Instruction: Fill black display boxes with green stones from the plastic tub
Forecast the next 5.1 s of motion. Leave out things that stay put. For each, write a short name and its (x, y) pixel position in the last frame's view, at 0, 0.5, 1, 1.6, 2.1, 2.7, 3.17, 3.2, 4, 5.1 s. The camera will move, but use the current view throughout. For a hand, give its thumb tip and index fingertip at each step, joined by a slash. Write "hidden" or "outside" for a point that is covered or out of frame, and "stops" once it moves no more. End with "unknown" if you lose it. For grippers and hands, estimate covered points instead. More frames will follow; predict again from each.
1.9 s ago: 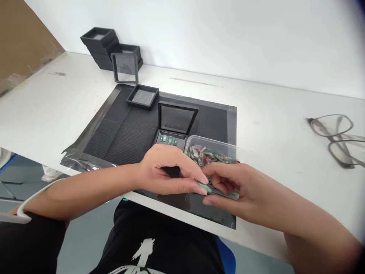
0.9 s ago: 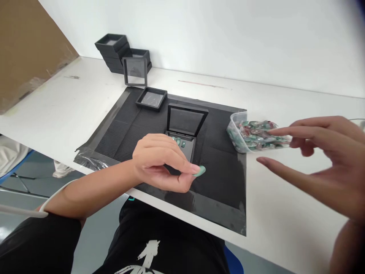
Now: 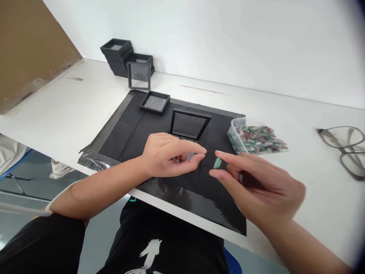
pale green stone: (217, 163) (205, 151) (191, 148) (192, 148) (191, 148) (191, 148) (191, 148) (191, 148) (193, 150) (196, 153)
left hand: (202, 153)/(202, 152) (188, 128)/(186, 106) (178, 110)/(174, 107) (176, 136)/(178, 124) (179, 154)/(179, 104) (188, 153)/(182, 113) (187, 147)/(182, 115) (187, 147)/(182, 115) (176, 147)/(183, 112) (172, 125)/(179, 116)
right hand: (213, 169)/(213, 154) (203, 156)/(199, 146) (191, 151)/(189, 143) (191, 154)/(192, 142) (192, 153)/(191, 145) (190, 152)/(191, 146) (190, 152)/(192, 146) (190, 152)/(192, 146) (192, 154)/(198, 150) (203, 145)/(213, 153)

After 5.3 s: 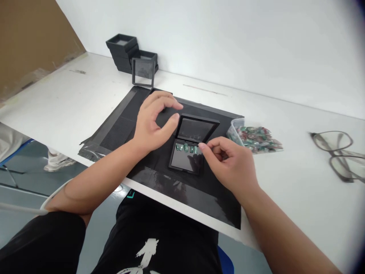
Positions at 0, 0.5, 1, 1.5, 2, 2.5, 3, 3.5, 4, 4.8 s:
clear plastic tub of stones: (254, 136) (250, 139) (257, 151) (247, 138) stops
small green stone: hidden hidden hidden hidden hidden (239, 143) (271, 146) (239, 155) (210, 163) hidden
left hand: (176, 116)/(180, 116) (183, 139)/(172, 148) (182, 145)/(184, 155) (183, 149)/(191, 158) (185, 152)/(194, 158) (187, 150)/(199, 155) (187, 147)/(206, 146) (207, 167)/(214, 162) (208, 162)/(210, 161) (197, 162)/(204, 163)
right hand: (204, 143)/(211, 155) (272, 135)/(263, 139) (274, 147)/(264, 134) (233, 151)/(231, 151) (237, 151)/(234, 151) (243, 146)/(240, 147) (262, 145)/(256, 141) (211, 162)/(196, 163) (210, 163)/(207, 166) (204, 163)/(196, 162)

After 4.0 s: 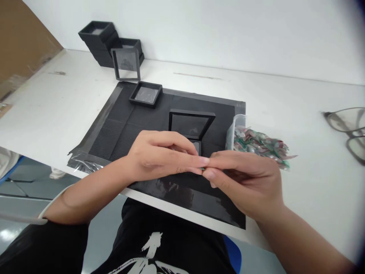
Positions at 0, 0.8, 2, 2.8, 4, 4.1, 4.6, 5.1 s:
small green stone: (204, 169) hidden hidden hidden hidden (169, 156) (168, 157) (174, 164)
left hand: (201, 168)/(203, 167) (190, 167)/(196, 169) (169, 157)/(171, 158) (169, 158)/(172, 159) (166, 153)/(177, 153) (165, 152)/(174, 153) (164, 158)/(172, 155) (174, 165)/(173, 161)
right hand: (204, 169)/(199, 175) (198, 168)/(188, 169) (222, 147)/(234, 161) (222, 149)/(219, 145) (220, 147)/(220, 155) (219, 147)/(221, 154) (224, 144)/(225, 152) (224, 145)/(224, 152)

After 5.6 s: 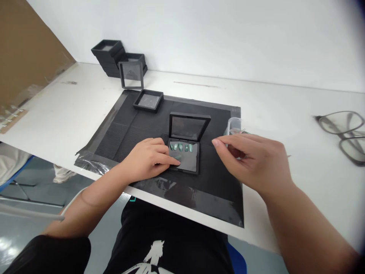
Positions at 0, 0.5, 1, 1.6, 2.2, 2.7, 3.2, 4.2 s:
left hand: (171, 161)/(178, 164) (174, 161)/(178, 157) (168, 156)/(169, 153) (169, 151)/(161, 156) (171, 150)/(163, 150) (171, 153)/(168, 151) (212, 187)/(207, 180) (245, 170)/(229, 158)
right hand: (219, 143)/(220, 151) (222, 141)/(224, 149) (222, 141)/(219, 145) (219, 142)/(222, 152) (221, 141)/(222, 150) (219, 142)/(218, 146) (320, 110)/(313, 112) (235, 147)/(234, 149)

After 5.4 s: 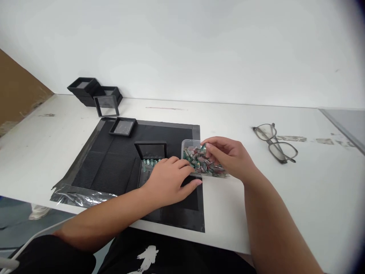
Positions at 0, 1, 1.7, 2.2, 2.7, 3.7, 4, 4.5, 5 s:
green stone with white dots: (204, 148) (199, 170) (199, 175) (198, 176) (200, 167) (221, 189) (245, 183) hidden (158, 220)
left hand: (201, 182)/(194, 172) (203, 180)/(201, 159) (200, 188)/(207, 163) (199, 188)/(205, 166) (196, 183)/(197, 161) (198, 194)/(197, 169) (191, 190)/(197, 182) (169, 202)/(172, 196) (154, 225)/(152, 214)
right hand: (205, 145)/(201, 146) (198, 162)/(192, 166) (198, 175)/(194, 172) (196, 175)/(192, 176) (199, 166)/(195, 169) (216, 181)/(214, 191) (237, 177)/(235, 189) unknown

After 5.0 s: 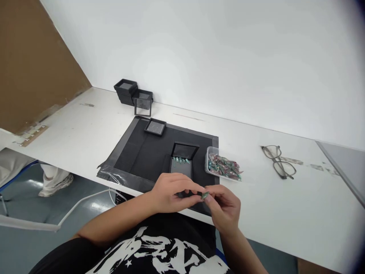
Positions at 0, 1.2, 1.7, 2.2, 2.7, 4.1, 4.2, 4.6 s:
green stone with white dots: (205, 196) (185, 204) (180, 198) hidden hidden hidden hidden hidden
left hand: (204, 198)/(204, 190) (183, 200)/(186, 200) (179, 193)/(184, 193) (179, 191)/(183, 190) (180, 188)/(182, 187) (183, 186)/(181, 185) (183, 187)/(182, 184) (181, 187)/(184, 183)
right hand: (206, 193)/(204, 195) (183, 217)/(179, 195) (179, 202)/(179, 194) (180, 195)/(176, 189) (179, 189)/(174, 184) (179, 188)/(175, 180) stops

